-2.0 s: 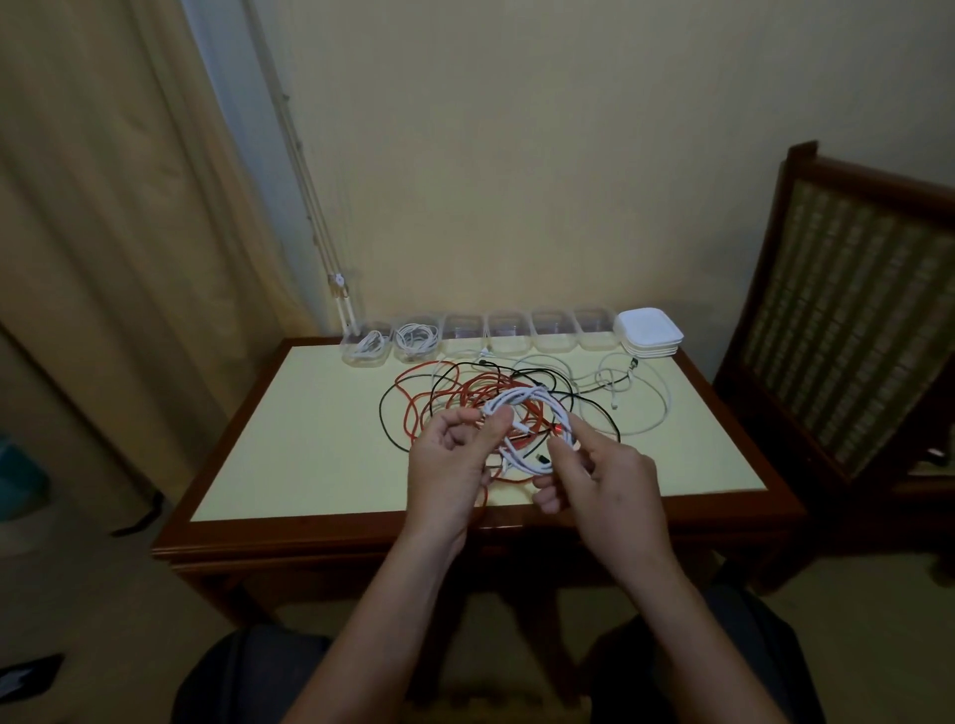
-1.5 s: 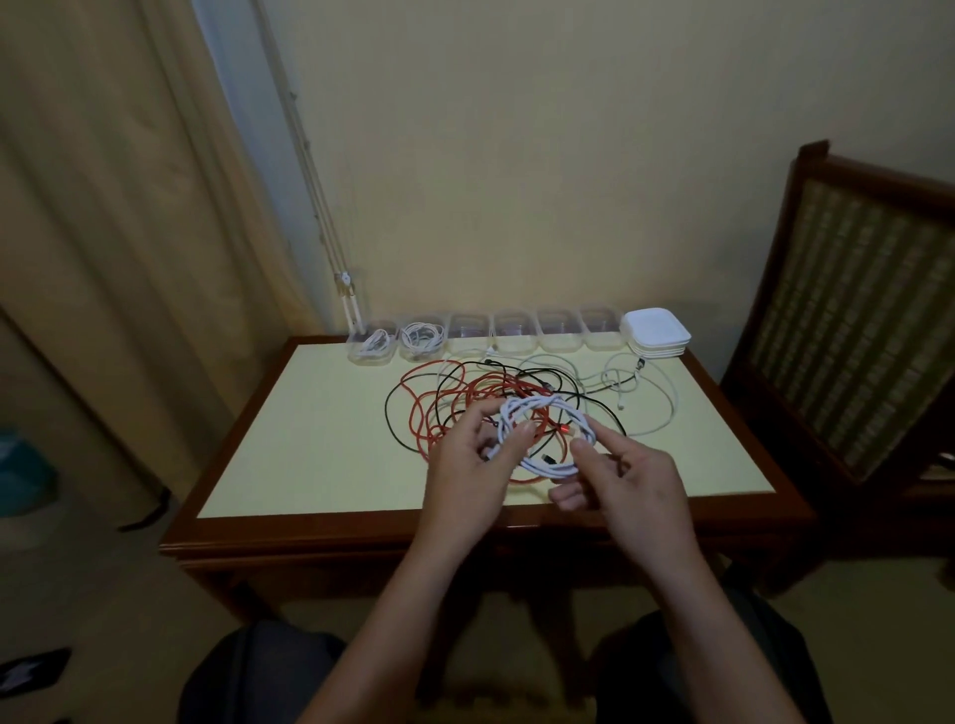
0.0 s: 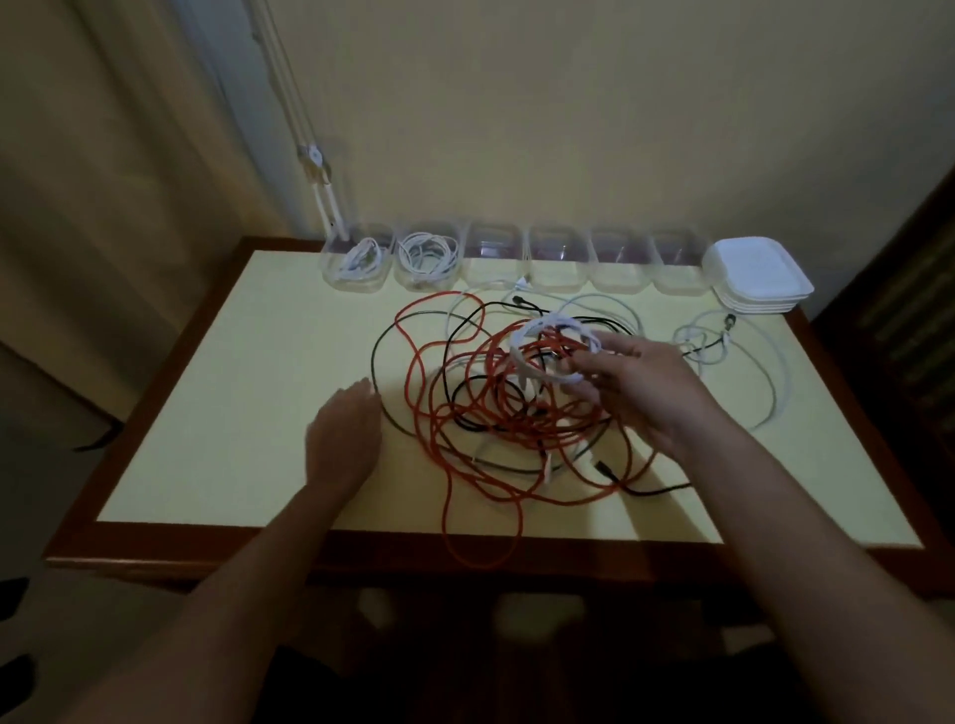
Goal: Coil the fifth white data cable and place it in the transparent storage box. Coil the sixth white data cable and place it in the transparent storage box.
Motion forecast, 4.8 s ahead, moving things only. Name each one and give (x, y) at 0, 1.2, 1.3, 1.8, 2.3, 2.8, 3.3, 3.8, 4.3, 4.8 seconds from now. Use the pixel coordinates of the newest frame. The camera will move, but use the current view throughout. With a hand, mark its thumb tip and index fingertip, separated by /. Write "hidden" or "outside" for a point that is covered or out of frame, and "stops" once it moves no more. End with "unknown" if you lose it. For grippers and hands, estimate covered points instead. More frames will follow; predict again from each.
short white data cable: (554, 348) (481, 244) (478, 241) (495, 247) stops
long white data cable: (719, 355) (719, 355) (719, 355) (719, 355) (719, 355) (719, 355) (738, 368) (810, 145) (830, 16) (846, 66)
left hand: (374, 391)/(373, 400) (409, 342)/(381, 321) (408, 343)/(380, 322) (407, 344)/(380, 323) (416, 356)/(395, 354) (437, 401)/(416, 368) (472, 374)/(441, 347) (597, 297)/(591, 256) (763, 226)/(723, 144) (798, 195)/(802, 201)
right hand: (570, 364)/(568, 347) (490, 247)/(498, 232) (486, 254)/(491, 236) (498, 282)/(502, 266) (580, 419)/(595, 389) (686, 422)/(670, 408) (754, 408)/(739, 413) outside/(944, 155) outside outside

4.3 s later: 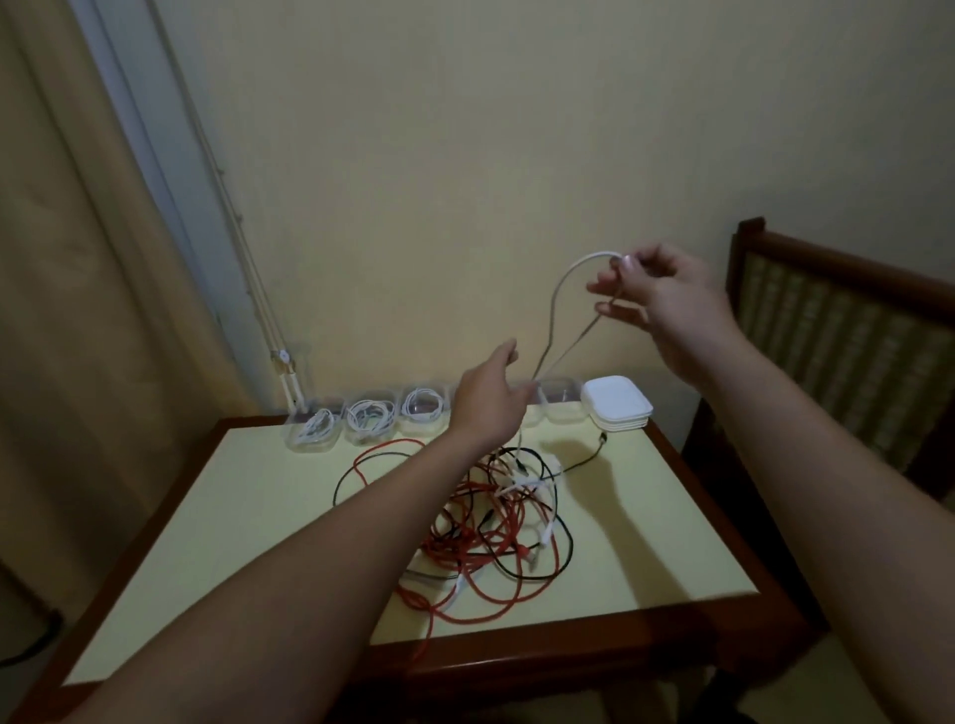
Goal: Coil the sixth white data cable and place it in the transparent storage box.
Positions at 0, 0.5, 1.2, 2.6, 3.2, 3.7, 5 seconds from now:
long white data cable: (569, 272) (585, 291) (566, 321) (551, 307) (538, 288) (512, 291) (508, 375)
left hand: (535, 381)/(512, 341) (548, 364)/(550, 367) (541, 380)/(543, 383) (494, 324)/(489, 345) (525, 264)/(522, 288) (427, 326)/(432, 366) (441, 419)/(447, 446)
right hand: (624, 261)/(620, 268) (644, 328)/(640, 326) (627, 318)/(618, 322) (608, 288)/(579, 311) (542, 285)/(530, 295) (611, 306)/(591, 318) (563, 396)/(556, 411)

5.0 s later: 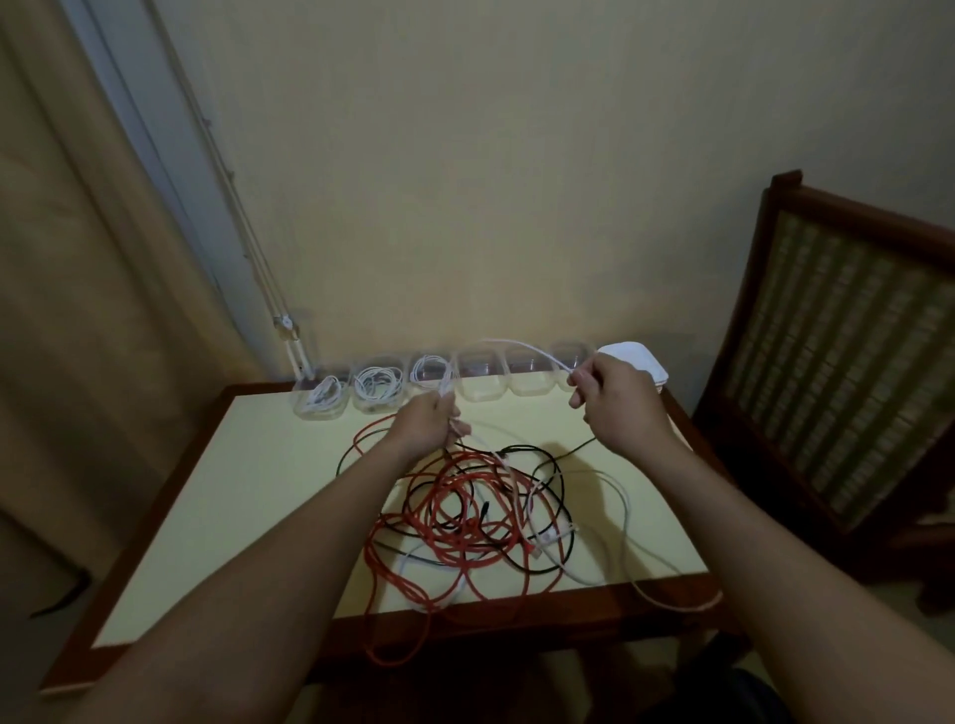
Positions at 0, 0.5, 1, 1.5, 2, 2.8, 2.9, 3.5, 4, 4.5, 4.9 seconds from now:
long white data cable: (519, 343) (524, 412) (515, 419) (508, 362) (498, 414) (488, 556) (476, 559) (508, 687) outside (434, 706) (272, 655)
left hand: (451, 393)/(458, 421) (469, 524)/(454, 523) (465, 485)/(455, 507) (472, 420)/(464, 459) (472, 383)/(493, 420) (361, 536)/(404, 485) (318, 547)/(362, 475) (485, 630)/(508, 562) (475, 668)/(547, 612) (352, 616)/(408, 585) (170, 610)/(205, 547)
right hand: (581, 372)/(573, 388) (570, 406)/(563, 423) (587, 436)/(563, 434) (552, 428)/(571, 393) (515, 424)/(498, 434) (595, 579)/(608, 595) (599, 594)/(614, 606) (549, 640)/(566, 680) (553, 646)/(550, 710) (570, 667)/(569, 702) (666, 652)/(677, 665)

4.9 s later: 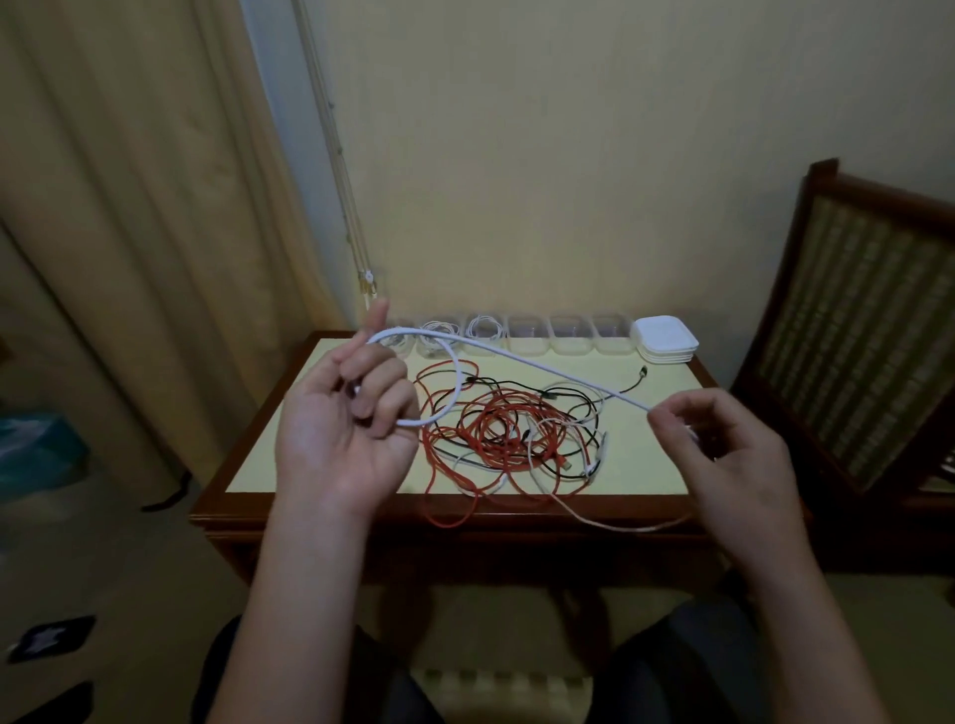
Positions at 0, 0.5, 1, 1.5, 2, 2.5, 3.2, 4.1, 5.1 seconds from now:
long white data cable: (421, 373) (516, 428) (560, 446) (548, 437) (458, 390) (384, 381) (562, 435) (569, 456) (398, 369)
left hand: (372, 339)/(396, 303) (481, 356)/(494, 323) (540, 385)/(594, 373) (514, 359)/(569, 367) (410, 332)/(441, 321) (338, 363)/(353, 314) (543, 403)/(564, 377) (547, 386)/(593, 383) (333, 346)/(377, 305)
right hand: (651, 416)/(656, 420) (614, 397)/(609, 434) (595, 376)/(584, 406) (582, 382)/(592, 444) (611, 399)/(626, 442) (636, 420)/(644, 432) (608, 393)/(612, 436) (607, 382)/(555, 397) (638, 410)/(641, 428)

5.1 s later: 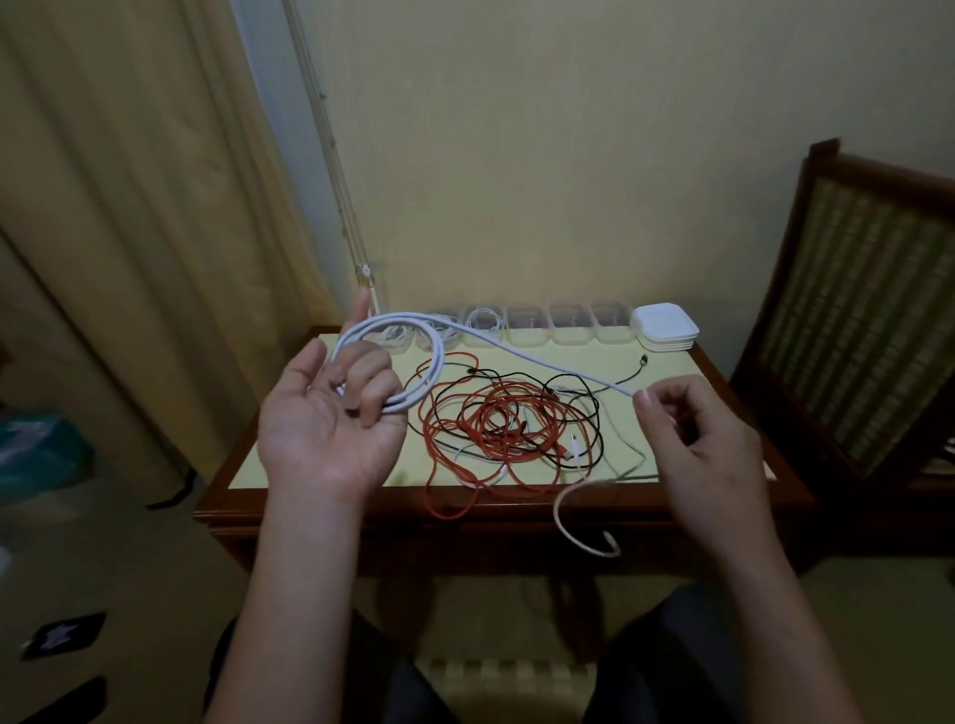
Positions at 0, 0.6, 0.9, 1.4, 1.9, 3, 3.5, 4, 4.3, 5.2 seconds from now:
long white data cable: (394, 361) (533, 427) (527, 433) (509, 426) (478, 395) (452, 385) (446, 387) (445, 386) (450, 391) (481, 408)
left hand: (328, 339)/(371, 298) (519, 392)/(531, 362) (513, 393)/(546, 375) (476, 372)/(510, 363) (441, 345)/(474, 331) (408, 349)/(427, 327) (393, 352)/(414, 332) (391, 352)/(411, 331) (397, 355)/(418, 336) (442, 363)/(462, 348)
right hand: (637, 398)/(640, 416) (567, 403)/(570, 443) (560, 403)/(565, 426) (552, 466)/(554, 477) (602, 384)/(603, 389) (648, 384)/(672, 401) (659, 434)/(630, 442) (665, 434)/(636, 384) (642, 404)/(642, 385) (613, 438)/(630, 450)

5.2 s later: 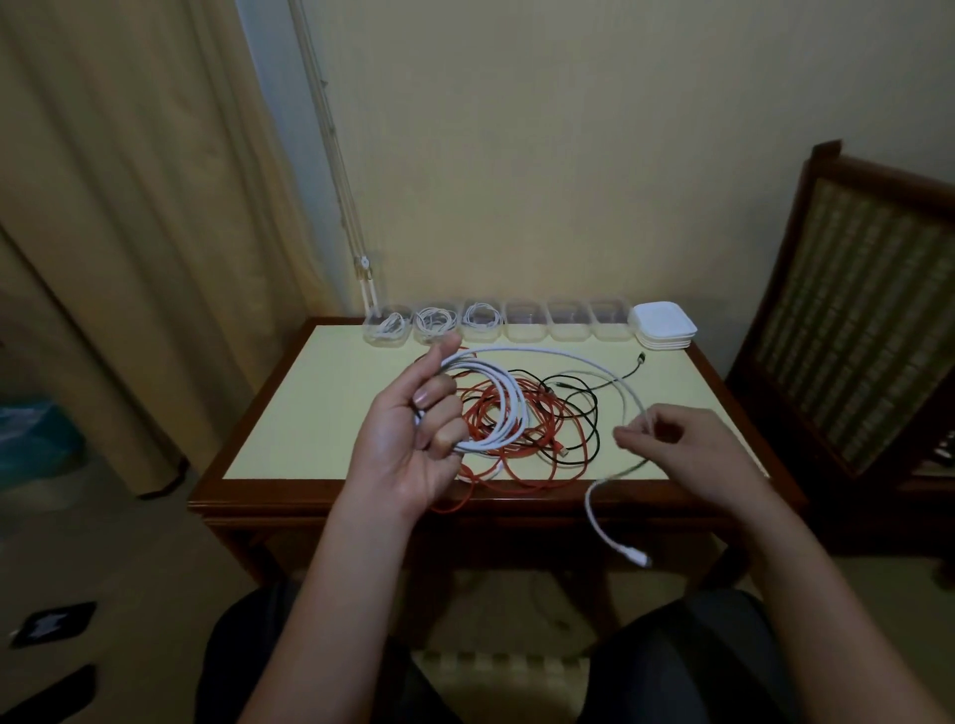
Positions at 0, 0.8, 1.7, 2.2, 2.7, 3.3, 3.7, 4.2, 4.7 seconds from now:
long white data cable: (482, 402) (552, 441) (447, 384) (558, 460) (567, 480) (531, 426) (538, 433) (537, 440) (514, 430)
left hand: (445, 355)/(464, 341) (535, 376)/(572, 379) (420, 340)/(429, 320) (556, 408)/(588, 405) (572, 397)/(593, 400) (495, 353)/(536, 353) (513, 363)/(554, 356) (523, 376)/(543, 364) (501, 368)/(515, 341)
right hand: (613, 434)/(630, 447) (577, 379)/(546, 401) (604, 441)/(603, 457) (573, 411)/(584, 421) (592, 381)/(576, 434) (598, 467)/(576, 439) (613, 424)/(615, 406) (577, 418)/(555, 408) (560, 454)/(556, 444)

